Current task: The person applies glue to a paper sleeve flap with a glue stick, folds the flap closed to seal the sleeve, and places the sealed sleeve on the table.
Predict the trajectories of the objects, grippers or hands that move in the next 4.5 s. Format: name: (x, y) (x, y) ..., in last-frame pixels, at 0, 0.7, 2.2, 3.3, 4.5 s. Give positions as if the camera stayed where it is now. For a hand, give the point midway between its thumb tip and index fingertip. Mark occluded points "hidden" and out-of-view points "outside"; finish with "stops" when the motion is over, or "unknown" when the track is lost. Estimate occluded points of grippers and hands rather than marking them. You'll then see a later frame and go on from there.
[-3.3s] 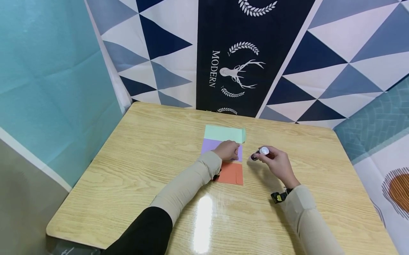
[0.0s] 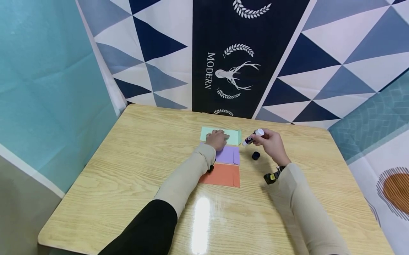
glue stick: (252, 137) (242, 128) (238, 136) (237, 132) (238, 127)
right hand: (259, 134) (246, 126) (241, 137) (241, 133) (241, 127)

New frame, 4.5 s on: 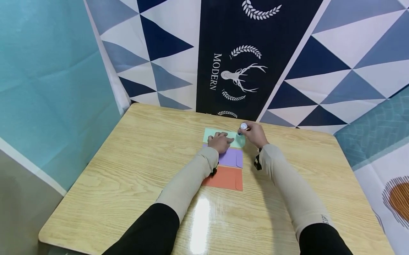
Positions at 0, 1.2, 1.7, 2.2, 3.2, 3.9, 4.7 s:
glue stick: (242, 129) (251, 137) (256, 136) stops
right hand: (246, 129) (255, 137) (260, 135) stops

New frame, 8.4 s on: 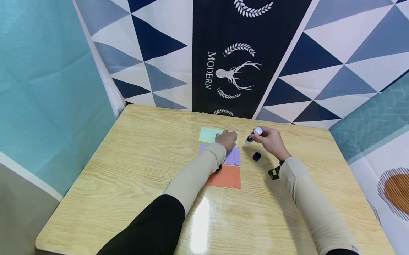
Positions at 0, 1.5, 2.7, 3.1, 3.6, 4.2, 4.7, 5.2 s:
glue stick: (253, 135) (256, 136) (255, 140) (255, 142) (255, 144) (255, 146) stops
left hand: (243, 143) (240, 141) (229, 145) (229, 151) (231, 164) (231, 169) stops
right hand: (258, 134) (261, 134) (260, 139) (260, 141) (260, 143) (260, 144) stops

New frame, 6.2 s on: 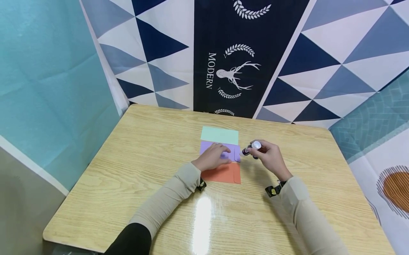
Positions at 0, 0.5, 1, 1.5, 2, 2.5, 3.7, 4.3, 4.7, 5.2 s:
glue stick: (251, 149) (248, 151) (245, 154) (245, 154) (244, 155) (243, 155) (242, 156) (241, 157) (239, 156) (239, 153)
left hand: (238, 157) (244, 156) (246, 159) (246, 158) (246, 159) (246, 160) (243, 159) (243, 157) (242, 154) (240, 152)
right hand: (255, 147) (254, 149) (251, 153) (250, 153) (250, 154) (251, 154) (253, 158) stops

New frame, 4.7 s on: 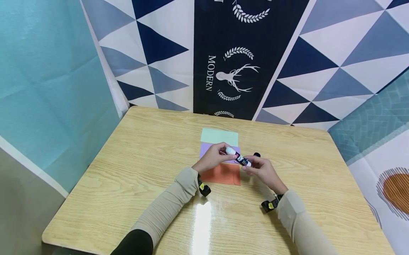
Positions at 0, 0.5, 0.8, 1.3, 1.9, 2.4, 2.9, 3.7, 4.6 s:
right hand: (249, 163) (251, 162) (256, 158) (254, 160) (252, 165) (253, 159) (252, 165) stops

